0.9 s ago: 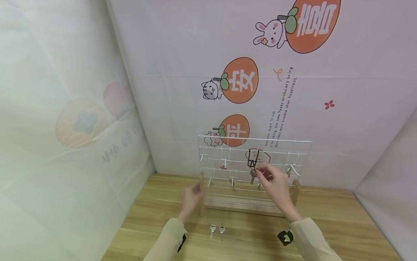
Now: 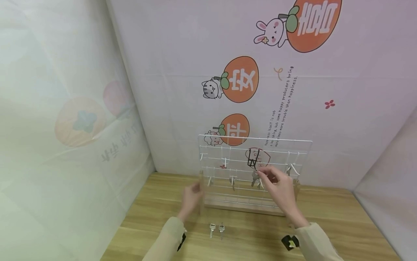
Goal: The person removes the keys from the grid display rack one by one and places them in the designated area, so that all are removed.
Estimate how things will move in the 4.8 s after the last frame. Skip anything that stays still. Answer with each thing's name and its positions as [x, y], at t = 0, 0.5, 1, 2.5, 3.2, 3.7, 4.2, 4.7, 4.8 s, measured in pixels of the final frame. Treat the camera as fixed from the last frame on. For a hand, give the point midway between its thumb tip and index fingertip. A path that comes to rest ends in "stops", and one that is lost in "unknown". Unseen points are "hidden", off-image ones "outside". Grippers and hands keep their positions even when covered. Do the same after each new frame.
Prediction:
silver key: [254, 178] [253, 186] [245, 200] [234, 227] [231, 230] stops
right hand: [263, 173] [260, 181] [252, 194] [240, 219] [236, 223] stops

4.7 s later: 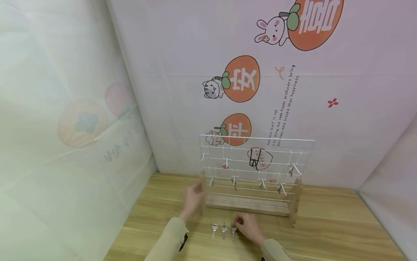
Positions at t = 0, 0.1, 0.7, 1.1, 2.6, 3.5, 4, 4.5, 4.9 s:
right hand: [238, 224] [238, 224] [238, 224] [240, 224] [254, 217] [279, 195] [294, 182] [301, 174] [300, 172]

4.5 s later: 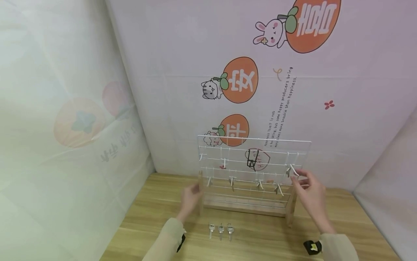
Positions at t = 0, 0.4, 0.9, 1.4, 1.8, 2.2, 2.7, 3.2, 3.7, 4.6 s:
silver key: [288, 172] [288, 172] [288, 172] [288, 171] [287, 172] [288, 171] [288, 172] [287, 173] [288, 177] [290, 181]

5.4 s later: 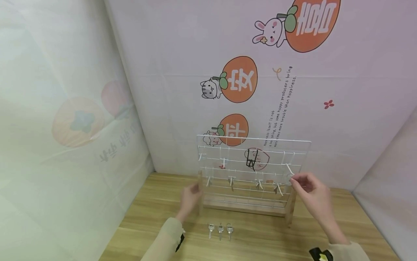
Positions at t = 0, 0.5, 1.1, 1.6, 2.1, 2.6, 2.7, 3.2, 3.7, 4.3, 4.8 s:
silver key: [290, 182] [281, 192] [273, 203] [264, 210] [258, 216] [255, 222] [254, 222] [250, 229] [246, 232] [243, 232] [241, 232]
right hand: [296, 180] [289, 189] [281, 199] [272, 205] [266, 212] [262, 217] [261, 218] [257, 224] [253, 227] [250, 228] [248, 227]

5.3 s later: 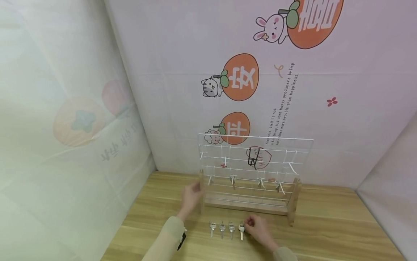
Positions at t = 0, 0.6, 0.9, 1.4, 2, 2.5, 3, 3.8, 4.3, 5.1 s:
right hand: [249, 226] [247, 225] [246, 225] [247, 226] [248, 226] [247, 222] [241, 210] [224, 195] [218, 185] [216, 182]

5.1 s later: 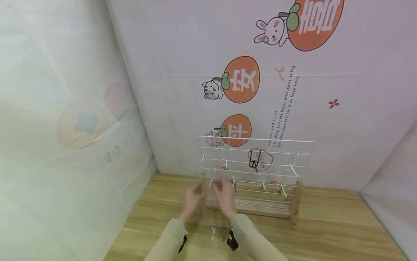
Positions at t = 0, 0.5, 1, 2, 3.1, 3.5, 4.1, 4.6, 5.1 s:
silver key: [213, 184] [213, 185] [213, 186] [213, 194] [218, 202] [227, 210] [241, 220] [249, 227] [251, 232]
right hand: [217, 184] [216, 184] [216, 185] [217, 188] [221, 198] [232, 206] [246, 214] [254, 220] [257, 225]

